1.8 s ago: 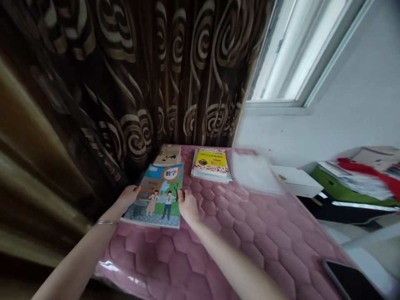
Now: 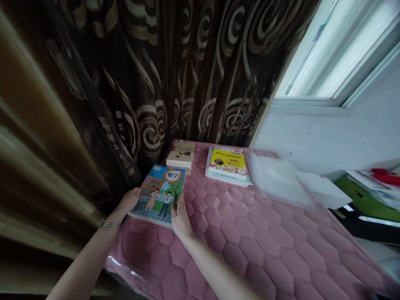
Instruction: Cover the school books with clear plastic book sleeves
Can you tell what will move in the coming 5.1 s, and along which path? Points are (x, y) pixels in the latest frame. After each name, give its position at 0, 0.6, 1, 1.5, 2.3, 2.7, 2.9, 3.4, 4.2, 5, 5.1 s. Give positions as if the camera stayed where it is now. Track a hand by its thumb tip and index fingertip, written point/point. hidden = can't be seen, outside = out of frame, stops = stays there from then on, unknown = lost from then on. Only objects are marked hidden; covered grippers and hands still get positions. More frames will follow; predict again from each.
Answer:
left hand: (138, 189)/(141, 190) (139, 190)/(142, 193) (142, 192)/(142, 186) (159, 199)/(160, 187) (146, 180)/(146, 177) (145, 183)/(148, 180) (146, 182)/(149, 179) (168, 187)/(170, 178) (219, 207)/(221, 205) (218, 206)/(222, 209) (217, 206)/(222, 209)
right hand: (172, 205)/(178, 193) (174, 207)/(178, 194) (174, 207)/(178, 192) (173, 208)/(168, 195) (178, 197)/(181, 186) (175, 198)/(178, 188) (175, 199)/(178, 187) (189, 213)/(186, 198) (282, 202)/(272, 200) (291, 194)/(283, 191) (294, 194)/(288, 193)

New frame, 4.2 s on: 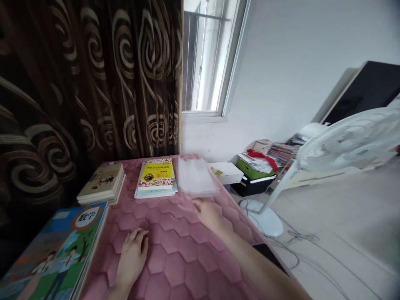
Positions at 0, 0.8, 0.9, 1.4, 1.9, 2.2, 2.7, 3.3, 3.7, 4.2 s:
clear plastic book sleeve: hidden (192, 178) (193, 178) (193, 186) (160, 270) (165, 262) (162, 264) (157, 263) (158, 270) (163, 264)
left hand: (144, 238)/(149, 234) (142, 239)/(148, 239) (141, 239)/(148, 239) (140, 240)/(148, 239) (127, 237)/(131, 231) (161, 267)/(166, 254) outside/(188, 266) outside/(134, 289) outside/(78, 299) (158, 291)/(166, 264)
right hand: (195, 206)/(190, 206) (205, 193)/(201, 192) (206, 193)/(203, 193) (220, 203)/(212, 201) outside (205, 247)/(202, 243) (191, 255)/(188, 256) (185, 256)/(187, 249) (218, 242)/(218, 253) (216, 245)/(216, 235)

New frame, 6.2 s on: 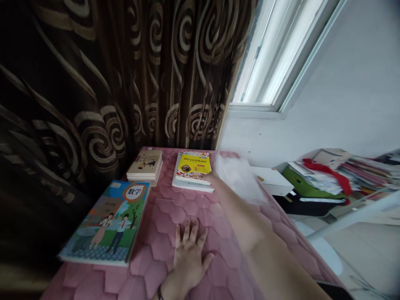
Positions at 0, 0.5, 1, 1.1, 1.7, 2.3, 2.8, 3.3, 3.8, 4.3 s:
yellow book with orange-patterned borders: hidden (194, 164) (206, 178) (218, 203) (244, 257) (242, 256) (238, 244) (248, 247) (244, 249) (242, 249)
left hand: (212, 254)/(207, 229) (211, 254)/(210, 232) (213, 254)/(211, 232) (213, 254)/(211, 233) (197, 247)/(203, 229) (211, 255)/(199, 228) (202, 241)/(195, 222) (204, 244)/(200, 224) (208, 253)/(201, 229) (207, 253)/(201, 231)

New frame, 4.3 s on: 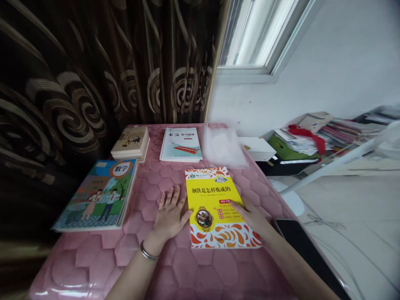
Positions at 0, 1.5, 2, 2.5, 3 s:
right hand: (227, 201)/(227, 199) (228, 197)/(224, 195) (232, 198)/(226, 196) (234, 198)/(228, 198) (235, 198)/(228, 195)

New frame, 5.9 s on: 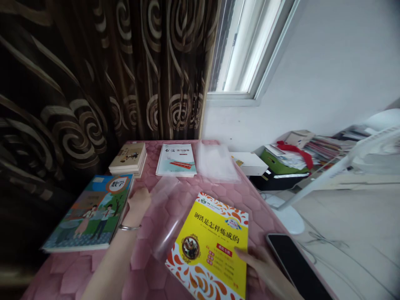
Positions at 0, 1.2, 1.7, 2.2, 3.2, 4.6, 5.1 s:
clear plastic book sleeve: (168, 215) (186, 196) (187, 194) (185, 201) (185, 201) (185, 201) hidden
yellow book with orange-patterned borders: (211, 243) hidden hidden (190, 250) (191, 251) (191, 246) (187, 230)
left hand: (148, 193)/(146, 192) (172, 172)/(172, 173) (174, 168)/(176, 168) (162, 237)/(169, 229) outside/(174, 264) (159, 192)/(161, 192) unknown

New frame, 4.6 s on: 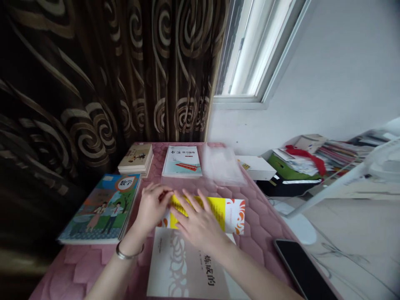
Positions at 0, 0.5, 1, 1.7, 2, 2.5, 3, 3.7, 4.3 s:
clear plastic book sleeve: (199, 191) hidden hidden (186, 182) (187, 183) (187, 184) (187, 182) stops
yellow book with orange-patterned borders: (197, 244) (193, 230) (195, 236) (193, 234) (194, 233) (195, 237) (195, 236) (195, 236) (193, 228)
right hand: (177, 222)/(171, 206) (168, 210)/(166, 193) (166, 219)/(166, 200) (167, 219)/(164, 202) (168, 218)/(165, 202) (166, 229)/(164, 207) (167, 227)/(164, 208) (167, 226)/(165, 206) (215, 197)/(219, 187)

